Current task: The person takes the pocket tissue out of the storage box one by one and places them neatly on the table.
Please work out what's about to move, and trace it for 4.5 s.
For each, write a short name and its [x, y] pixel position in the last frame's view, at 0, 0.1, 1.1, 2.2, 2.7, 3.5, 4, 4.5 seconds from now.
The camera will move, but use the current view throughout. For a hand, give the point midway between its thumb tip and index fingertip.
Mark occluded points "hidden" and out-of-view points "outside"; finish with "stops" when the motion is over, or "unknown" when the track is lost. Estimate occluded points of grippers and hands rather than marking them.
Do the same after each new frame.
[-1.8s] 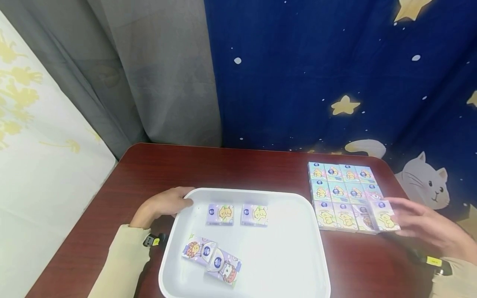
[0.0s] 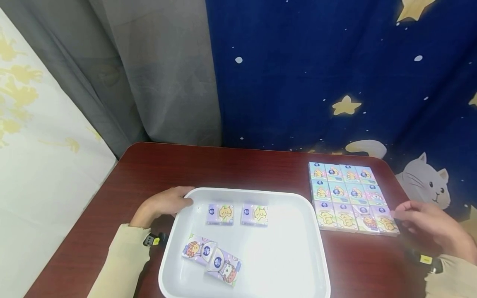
purple tissue pack with white cartoon cat: [224, 267] [224, 267] [224, 267] [223, 269] [228, 271] [266, 253] [308, 245] [339, 249]

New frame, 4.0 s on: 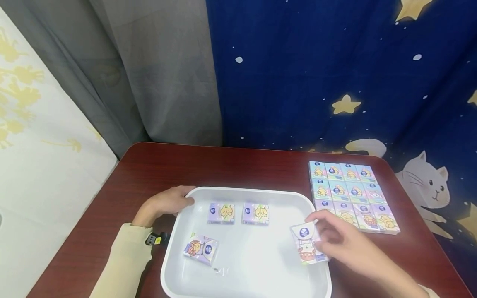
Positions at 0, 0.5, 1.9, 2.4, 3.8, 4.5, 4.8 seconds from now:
purple tissue pack with white cartoon cat: [309, 243] [340, 247] [334, 243] stops
purple tissue pack with yellow cartoon animal: [255, 214] [255, 214] [255, 214] [255, 214] [255, 214] [253, 221] [254, 224]
right hand: [306, 234] [339, 237] [335, 241] [332, 229] [256, 210] [253, 218] [254, 223]

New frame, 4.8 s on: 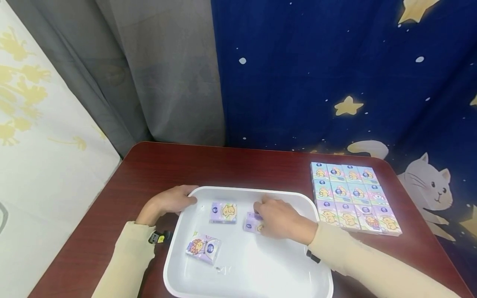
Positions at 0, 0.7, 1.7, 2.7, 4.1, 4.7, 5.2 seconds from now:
purple tissue pack with yellow cartoon animal: [256, 223] [272, 217] [320, 226] [363, 244] [356, 242] stops
right hand: [256, 222] [271, 219] [318, 220] [370, 253] unknown

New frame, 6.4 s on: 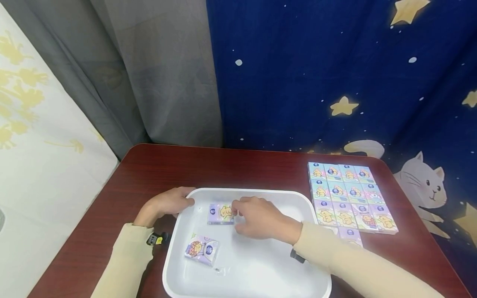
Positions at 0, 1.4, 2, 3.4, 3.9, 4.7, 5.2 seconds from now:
purple tissue pack with yellow cartoon animal: [221, 214] [230, 217] [242, 228] [301, 220] [336, 224] [387, 242] [390, 249]
right hand: [232, 222] [218, 227] [236, 229] [291, 215] [328, 217] [376, 231] [386, 242]

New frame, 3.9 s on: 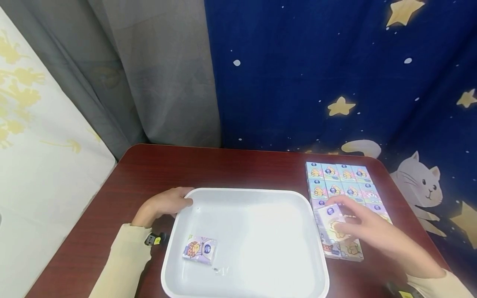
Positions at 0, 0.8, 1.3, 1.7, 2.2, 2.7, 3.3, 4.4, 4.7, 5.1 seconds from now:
purple tissue pack with yellow cartoon animal: [334, 223] [383, 240] [386, 247] [384, 247] [381, 246] [371, 244] [369, 241] stops
right hand: [326, 216] [373, 230] [382, 240] [381, 240] [382, 244] [371, 243] [348, 221] [293, 204] [283, 206] [273, 207]

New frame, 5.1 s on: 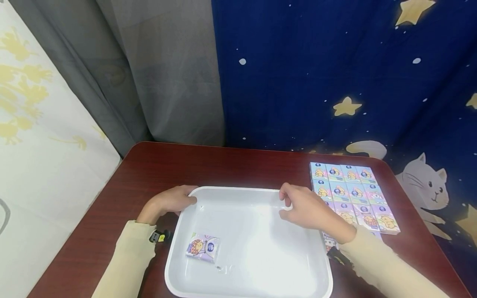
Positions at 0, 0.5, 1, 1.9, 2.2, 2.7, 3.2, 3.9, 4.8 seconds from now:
purple tissue pack with colorful cartoon figure: [203, 248] [203, 248] [203, 248] [203, 248] [203, 248] [201, 248] [206, 247] [209, 248] [232, 237]
right hand: [276, 207] [265, 209] [251, 210] [221, 224] [207, 237] [196, 246] [205, 248] [207, 250] [227, 234]

